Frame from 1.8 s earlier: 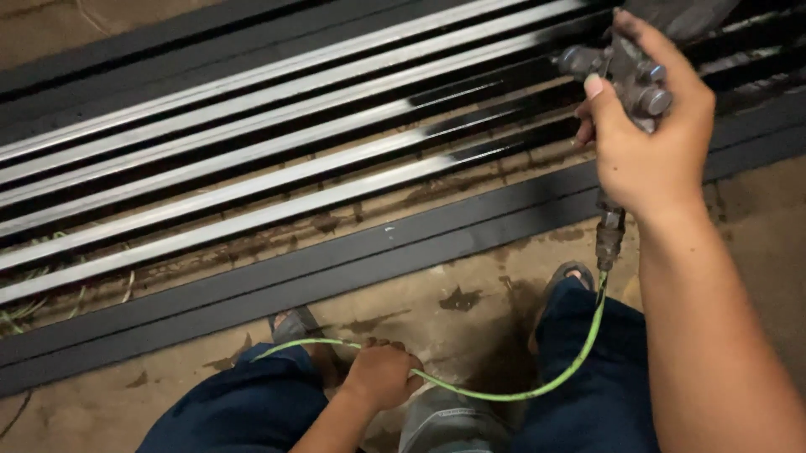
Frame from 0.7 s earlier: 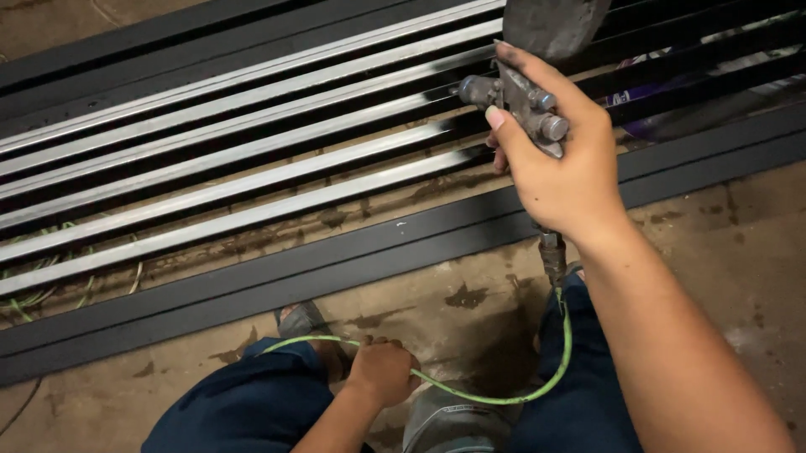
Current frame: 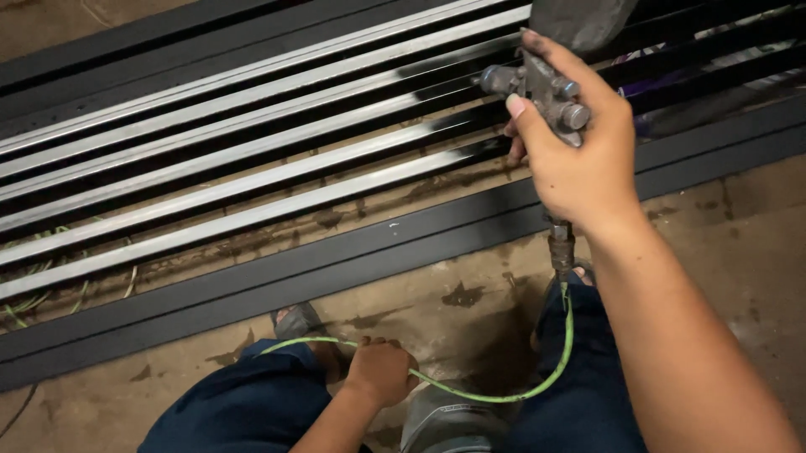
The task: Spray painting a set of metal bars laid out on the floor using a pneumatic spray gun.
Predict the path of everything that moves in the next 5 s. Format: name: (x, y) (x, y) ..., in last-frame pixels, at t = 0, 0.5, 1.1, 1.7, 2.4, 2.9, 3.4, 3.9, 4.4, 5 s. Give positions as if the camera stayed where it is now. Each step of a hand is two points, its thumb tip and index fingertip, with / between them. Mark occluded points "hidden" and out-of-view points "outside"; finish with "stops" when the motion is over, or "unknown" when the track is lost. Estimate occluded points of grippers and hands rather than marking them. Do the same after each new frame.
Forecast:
grey pneumatic spray gun: (544, 91) (625, 65) (691, 60) (691, 58) (625, 72) (570, 85) (528, 95) (487, 108) (571, 75) (670, 62)
green air hose: (485, 399) (496, 390) (502, 380) (503, 380) (501, 386) (492, 390) (488, 393) (480, 395) (490, 390) (495, 386)
left hand: (419, 376)/(408, 379) (419, 374)/(414, 372) (422, 368)/(418, 368) (424, 368)/(422, 363) (422, 370)/(423, 365) (421, 373)/(422, 368) (421, 376)/(416, 372) stops
right hand: (515, 98)/(523, 37) (589, 67)/(606, 12) (662, 57)/(694, 9) (656, 57)/(686, 6) (591, 75)/(610, 20) (541, 89)/(552, 31) (500, 105)/(505, 46) (463, 120)/(461, 60) (538, 85)/(557, 24) (637, 60)/(665, 9)

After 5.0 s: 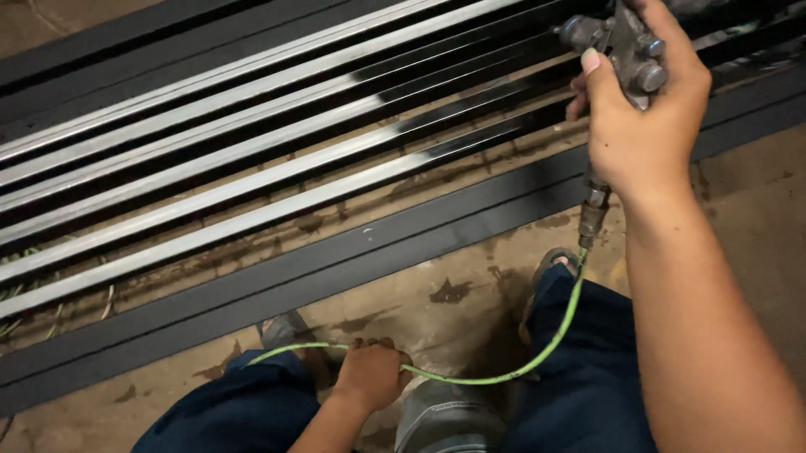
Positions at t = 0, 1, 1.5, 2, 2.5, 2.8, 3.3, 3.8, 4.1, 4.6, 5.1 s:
grey pneumatic spray gun: (627, 50) (653, 15) (599, 29) (533, 53) (463, 71) (439, 82) (475, 68) (530, 45) (572, 31) (654, 5) (627, 17)
green air hose: (485, 381) (488, 369) (485, 375) (475, 382) (466, 379) (464, 380) (467, 379) (471, 374) (474, 372) (486, 362) (487, 364)
left hand: (411, 372)/(405, 374) (417, 366)/(417, 363) (415, 369)/(416, 365) (413, 371)/(413, 370) (410, 370)/(410, 369) (410, 370)/(403, 372) (410, 370)/(411, 369) (413, 368)/(412, 364) (415, 367)/(412, 364) (420, 363)/(414, 357) (416, 362)/(413, 357)
right hand: (594, 49)/outside (622, 17)/outside (570, 34)/outside (503, 60)/outside (438, 88)/(434, 19) (415, 99)/(408, 30) (449, 82)/(449, 14) (505, 53)/outside (543, 36)/outside (621, 9)/outside (592, 21)/outside

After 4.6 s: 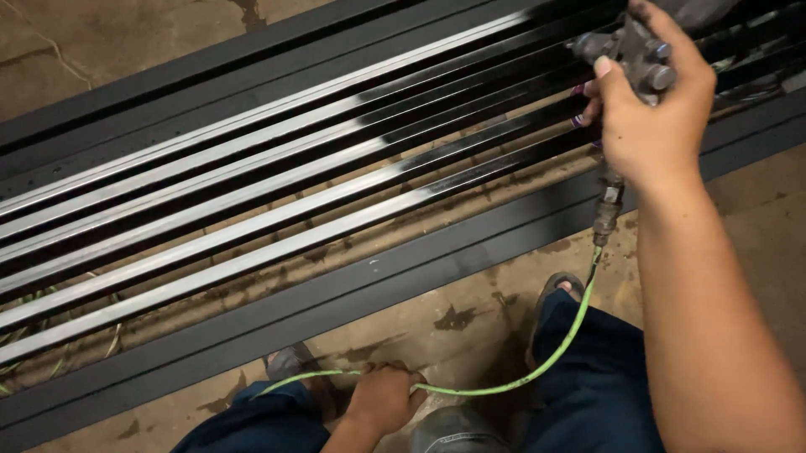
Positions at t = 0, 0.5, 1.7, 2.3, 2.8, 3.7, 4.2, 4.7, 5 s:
grey pneumatic spray gun: (637, 55) (613, 67) (486, 103) (475, 106) (558, 81) outside (642, 20) (586, 40) (515, 53)
green air hose: (494, 390) (495, 393) (484, 408) (483, 408) (491, 401) (509, 381) (513, 393) (512, 400) (501, 404)
left hand: (427, 392)/(421, 386) (424, 391)/(420, 385) (417, 398)/(417, 394) (417, 398)/(417, 397) (421, 396)/(420, 390) (443, 383)/(442, 377) (442, 390)/(441, 380) (441, 393)/(441, 386) (435, 396)/(435, 387)
right hand: (608, 59)/(629, 6) (582, 70)/(595, 14) (456, 115)/(453, 54) (444, 117)/(442, 61) (527, 88)/(535, 31) outside (611, 25)/outside (551, 53)/outside (488, 69)/(478, 11)

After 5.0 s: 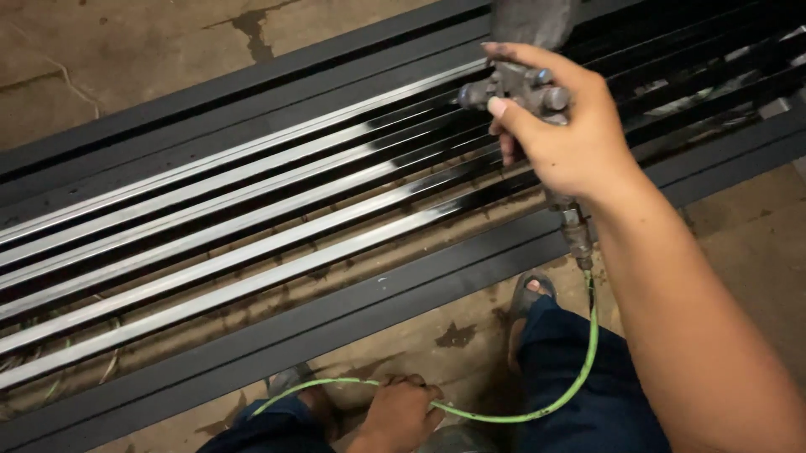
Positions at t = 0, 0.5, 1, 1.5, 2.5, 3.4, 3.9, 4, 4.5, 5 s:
grey pneumatic spray gun: (520, 88) (467, 93) (515, 81) (583, 59) (590, 47) (475, 85) (455, 75) (462, 72) (512, 63) (559, 49)
right hand: (495, 101)/(485, 50) (444, 111)/(424, 63) (492, 91)/(482, 45) (558, 67)/(558, 22) (563, 54)/(564, 8) (455, 100)/(437, 50) (431, 90)/(415, 42) (439, 88)/(423, 39) (485, 73)/(480, 30) (530, 54)/(534, 58)

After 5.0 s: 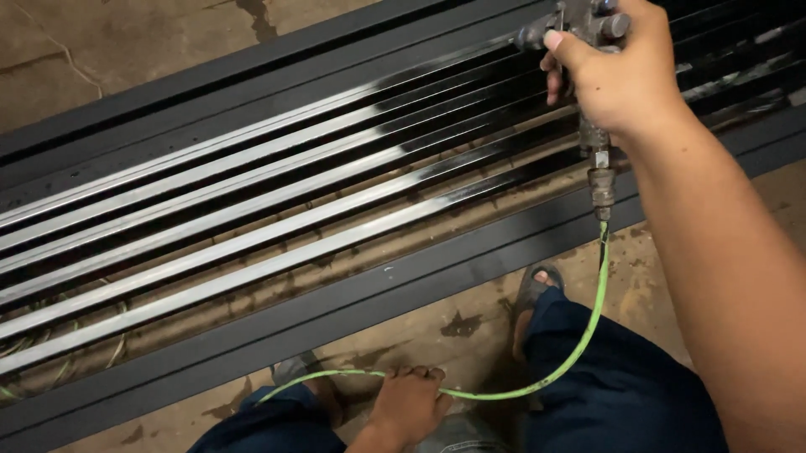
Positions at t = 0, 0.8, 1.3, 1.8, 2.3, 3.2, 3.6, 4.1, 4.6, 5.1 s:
grey pneumatic spray gun: (584, 25) (655, 12) (629, 25) (559, 38) (530, 52) (654, 26) (665, 21) (602, 31) (455, 64) (336, 91)
green air hose: (516, 395) (530, 382) (534, 395) (526, 405) (524, 406) (535, 387) (533, 385) (530, 405) (512, 414) (485, 416)
left hand: (450, 396)/(438, 382) (459, 392)/(443, 389) (456, 396)/(442, 382) (456, 402)/(439, 390) (455, 401)/(439, 390) (457, 397)/(442, 382) (457, 397)/(440, 396) (455, 404)/(442, 387) (443, 410)/(430, 400) (423, 417)/(410, 408)
right hand: (552, 31)/(556, 35) (628, 14)/outside (600, 29)/outside (527, 51)/(532, 35) (501, 66)/(492, 10) (623, 25)/(639, 21) (644, 15)/outside (568, 39)/(586, 34) (430, 83)/(408, 32) (319, 112)/(286, 66)

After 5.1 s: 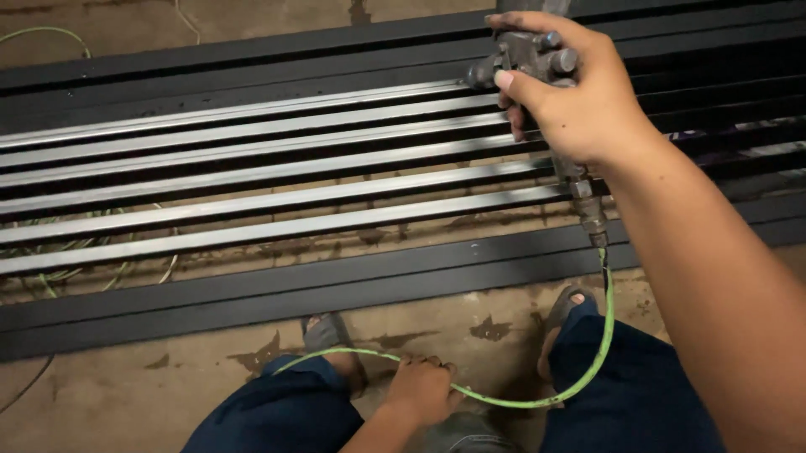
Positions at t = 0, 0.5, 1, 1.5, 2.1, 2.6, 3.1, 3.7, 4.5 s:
grey pneumatic spray gun: (526, 58) (435, 65) (385, 72) (441, 77) (528, 80) (610, 76) (586, 73) (497, 74) (390, 86)
green air hose: (524, 404) (506, 400) (495, 397) (506, 399) (511, 404) (521, 404) (519, 405) (514, 409) (499, 407)
right hand: (503, 74)/(489, 29) (418, 85)/(390, 35) (371, 89)/(342, 42) (424, 93)/(400, 48) (504, 97)/(496, 47) (580, 88)/(586, 38) (557, 86)/(556, 34) (472, 92)/(462, 41) (374, 106)/(350, 54)

